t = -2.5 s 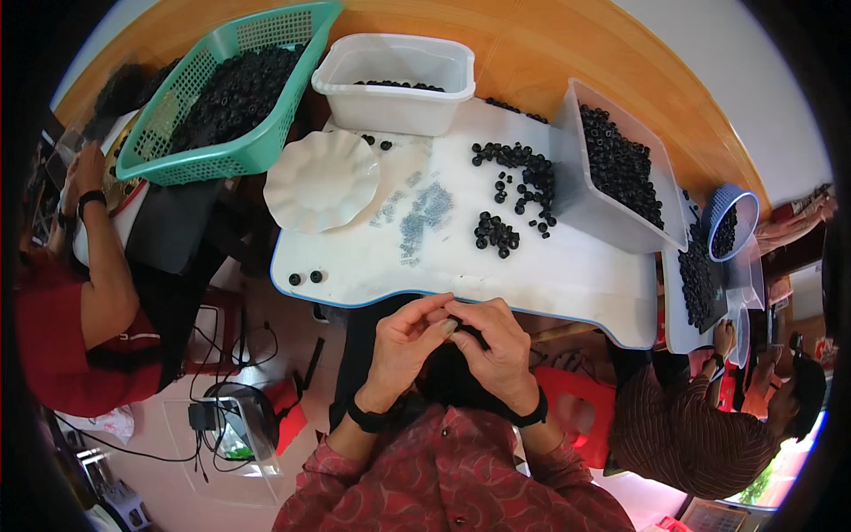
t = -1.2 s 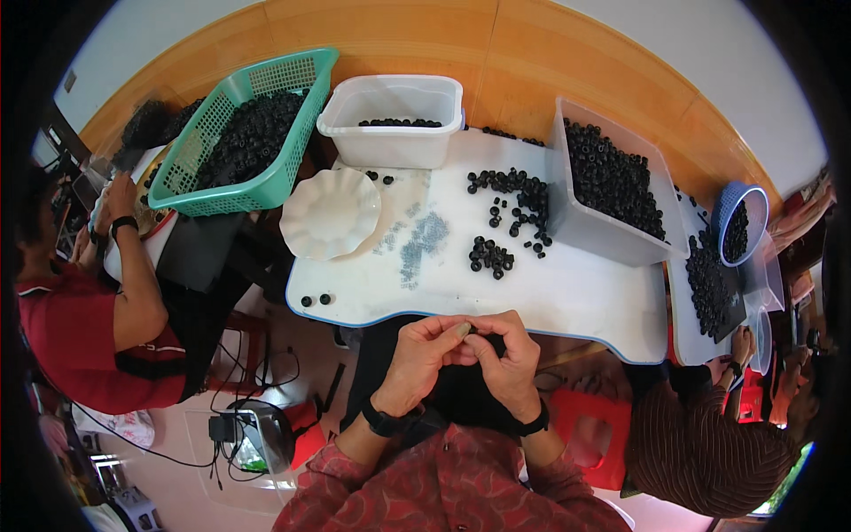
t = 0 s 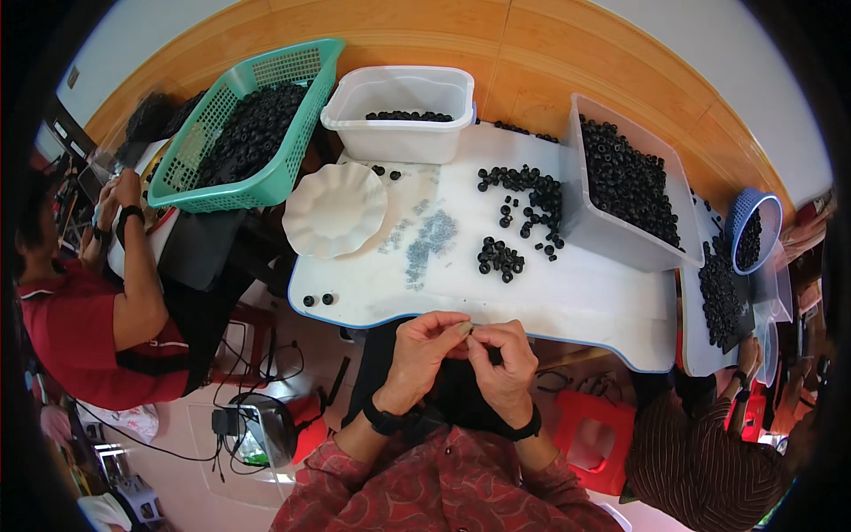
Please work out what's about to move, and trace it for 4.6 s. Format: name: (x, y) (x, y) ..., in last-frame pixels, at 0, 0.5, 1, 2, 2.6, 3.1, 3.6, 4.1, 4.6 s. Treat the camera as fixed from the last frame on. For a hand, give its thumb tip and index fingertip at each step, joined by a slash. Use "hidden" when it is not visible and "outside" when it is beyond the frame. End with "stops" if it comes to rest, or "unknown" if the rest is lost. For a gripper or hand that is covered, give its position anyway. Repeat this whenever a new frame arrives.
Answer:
black plastic wheel: (484, 267) (484, 267) (484, 267) (484, 267) (484, 267) (484, 267) (475, 272) (470, 301) (467, 314)
thin metal pin: hidden hidden hidden hidden (499, 316) (494, 304) (494, 305) (494, 306) (477, 313)
left hand: (465, 326)/(468, 318) (412, 189)/(425, 193) (428, 146)/(430, 151) (450, 253)/(446, 249) (494, 312)/(491, 309) (487, 279)/(475, 267) (479, 278)/(476, 261) (458, 302)/(472, 290) (457, 316)/(468, 303)
right hand: (476, 337)/(482, 333) (533, 300)/(536, 294) (532, 301)/(533, 294) (529, 304)/(529, 296) (505, 319)/(506, 305) (509, 314)/(511, 305) (507, 313)/(509, 305) (505, 316)/(509, 308) (485, 324)/(485, 312)

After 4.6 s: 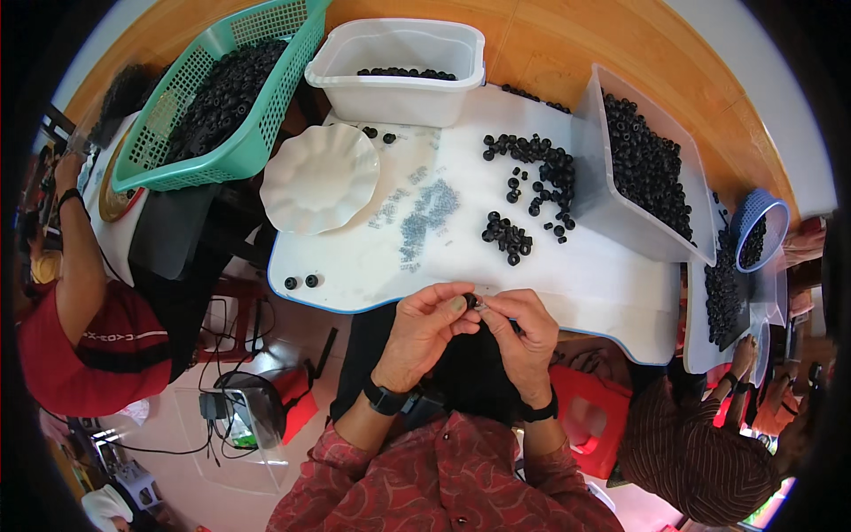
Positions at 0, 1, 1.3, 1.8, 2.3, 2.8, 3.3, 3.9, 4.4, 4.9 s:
small black plastic cap: hidden hidden hidden hidden hidden hidden (503, 268) (499, 296) (489, 312) (479, 314)
left hand: (457, 301)/(469, 286) (457, 310)/(473, 299) stops
right hand: (489, 312)/(489, 299) (480, 315)/(485, 311) (482, 314)/(487, 311) (513, 282)/(516, 279) (509, 268)/(508, 251) (501, 266)/(502, 253) (505, 274)/(506, 262) (503, 301)/(500, 284) (491, 319)/(490, 306) (481, 320)/(482, 304)

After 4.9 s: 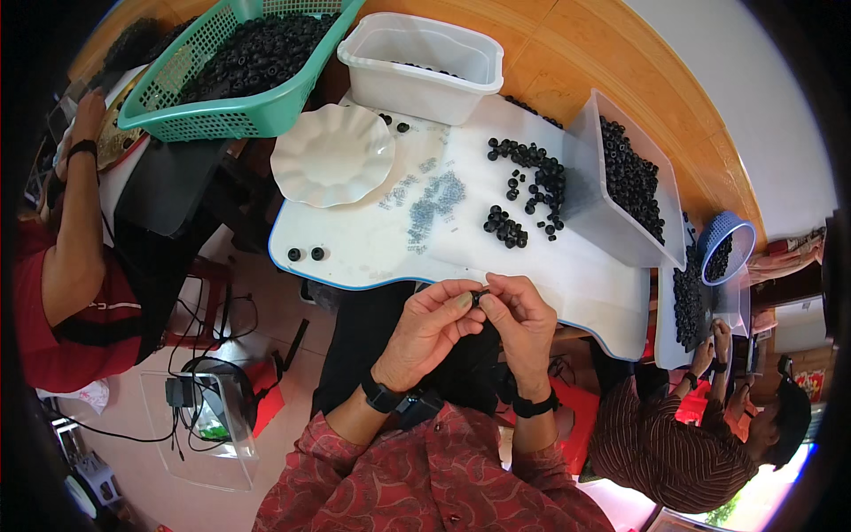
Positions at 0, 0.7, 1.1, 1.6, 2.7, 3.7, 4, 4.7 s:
black plastic wheel: (475, 298) (470, 295) (472, 295) (473, 296) (478, 302) (477, 302) (473, 301) (481, 315)
right hand: (486, 300)/(487, 286) (488, 301)/(489, 288) (486, 301)/(488, 290) (485, 300)/(487, 289) (488, 306)/(492, 296) (487, 308)/(492, 298) (483, 307)/(489, 297) (472, 321)/(477, 311)

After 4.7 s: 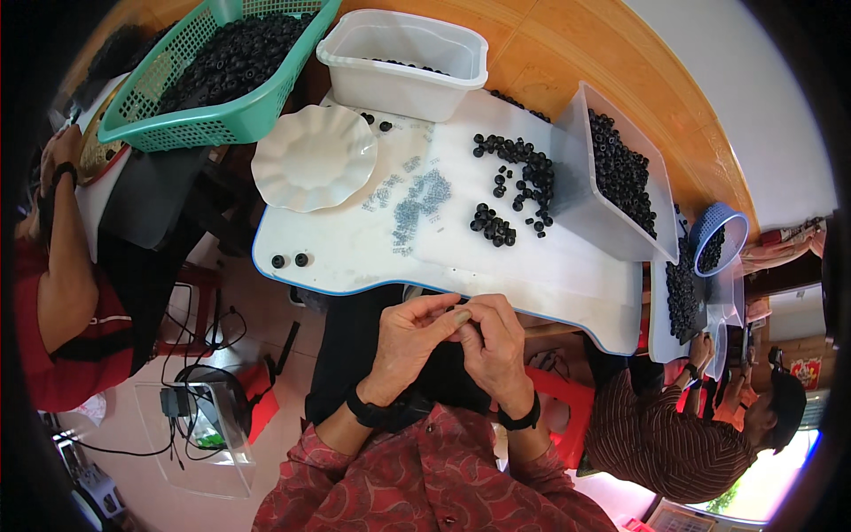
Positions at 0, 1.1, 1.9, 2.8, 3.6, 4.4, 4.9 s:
black plastic wheel: (469, 317) (457, 317) (450, 299) hidden hidden hidden hidden
left hand: (456, 314)/(460, 298) (452, 315)/(462, 304) (433, 288)/(455, 286) (442, 168)/(435, 173) (421, 222)/(420, 216) (494, 262)/(494, 249) (487, 255)/(492, 239)
right hand: (460, 323)/(465, 313) (433, 310)/(446, 286) (500, 289)/(510, 269) (516, 271)/(520, 264) (513, 273)/(519, 265) (509, 280)/(511, 273) (507, 279)/(511, 274)

